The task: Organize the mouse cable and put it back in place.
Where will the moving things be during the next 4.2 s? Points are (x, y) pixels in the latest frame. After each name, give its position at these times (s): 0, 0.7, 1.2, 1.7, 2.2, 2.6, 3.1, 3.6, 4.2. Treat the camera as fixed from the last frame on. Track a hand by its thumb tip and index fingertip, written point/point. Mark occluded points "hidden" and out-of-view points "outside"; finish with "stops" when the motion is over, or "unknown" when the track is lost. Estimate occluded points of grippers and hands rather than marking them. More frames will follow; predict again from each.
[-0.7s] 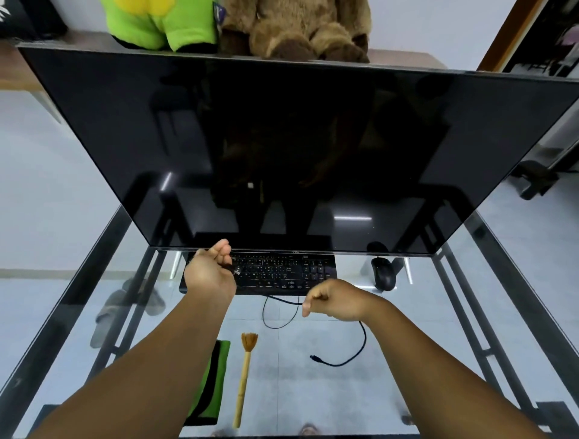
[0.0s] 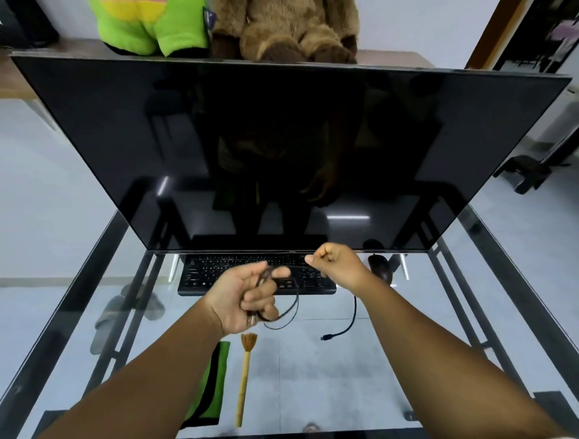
black USB cable: (297, 291) (284, 282) (284, 302) (285, 289) (287, 277) (286, 277) (295, 281) (295, 277) (297, 276)
left hand: (270, 265)/(292, 275) (278, 272)/(289, 284) (279, 276)/(283, 296) (272, 264)/(271, 284) (267, 256)/(272, 276) (272, 258)/(285, 272) (275, 276)/(286, 274) (284, 269)/(276, 277) (286, 272)/(283, 270)
right hand: (306, 256)/(313, 264) (296, 291)/(288, 293) (303, 254)/(303, 259) (315, 261)/(315, 255) (305, 267)/(303, 258) (302, 271)/(304, 261) (309, 273)/(306, 262) (311, 271)/(307, 260) (314, 272)/(312, 261)

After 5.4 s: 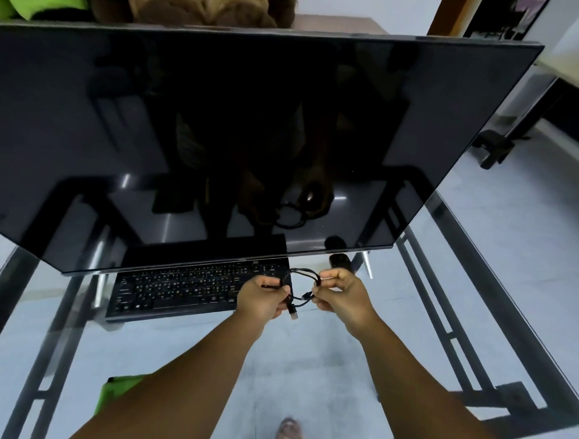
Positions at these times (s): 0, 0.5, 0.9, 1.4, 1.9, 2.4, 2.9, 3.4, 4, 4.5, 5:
black USB cable: (301, 288) (313, 276) (313, 274) (310, 274) (310, 274) (310, 274) (310, 274) hidden hidden hidden hidden
green cloth with black trim: (119, 391) (119, 391) (119, 391) (119, 391) (119, 391) (115, 429) (70, 349) outside outside outside outside
small wooden brush: (174, 431) (174, 431) (174, 431) (174, 431) (174, 431) (155, 419) (118, 325) outside outside outside outside
left hand: (286, 288)/(281, 284) (299, 281)/(293, 272) (290, 274)/(291, 267) (225, 305)/(228, 298) (110, 377)/(81, 381) (114, 416)/(99, 424) (75, 331)/(71, 323) outside outside outside outside
right hand: (313, 289)/(320, 278) (325, 283)/(328, 280) (323, 279)/(324, 279) (292, 304)/(287, 308) (169, 396)/(192, 408) (164, 404)/(177, 405) (141, 311)/(154, 315) outside outside outside outside

